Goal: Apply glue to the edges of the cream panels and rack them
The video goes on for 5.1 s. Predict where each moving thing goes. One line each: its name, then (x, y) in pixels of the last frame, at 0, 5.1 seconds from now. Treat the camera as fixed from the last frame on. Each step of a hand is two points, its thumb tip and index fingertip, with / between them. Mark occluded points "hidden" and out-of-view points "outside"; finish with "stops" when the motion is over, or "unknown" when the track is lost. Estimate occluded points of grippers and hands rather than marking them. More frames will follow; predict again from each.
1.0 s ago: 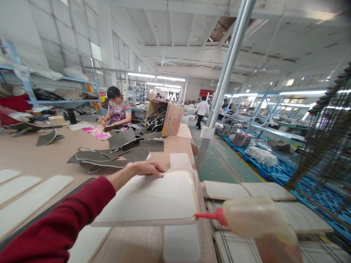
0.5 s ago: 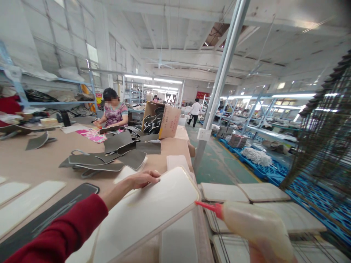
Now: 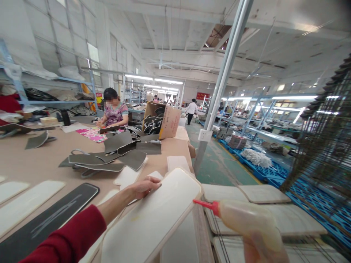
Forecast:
glue squeeze bottle with red nozzle: (245, 219) (198, 229)
cream rounded panel: (151, 218) (158, 213)
left hand: (164, 188)/(165, 188) (159, 176)/(158, 176)
right hand: (250, 229)/(259, 222) (206, 233)/(209, 212)

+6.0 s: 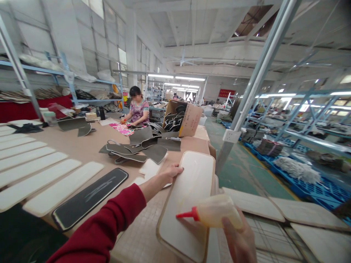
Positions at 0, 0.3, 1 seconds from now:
glue squeeze bottle with red nozzle: (215, 211) (226, 204) (240, 188)
right hand: (226, 217)/(227, 202) (236, 208)/(235, 197) (248, 194)/(250, 190)

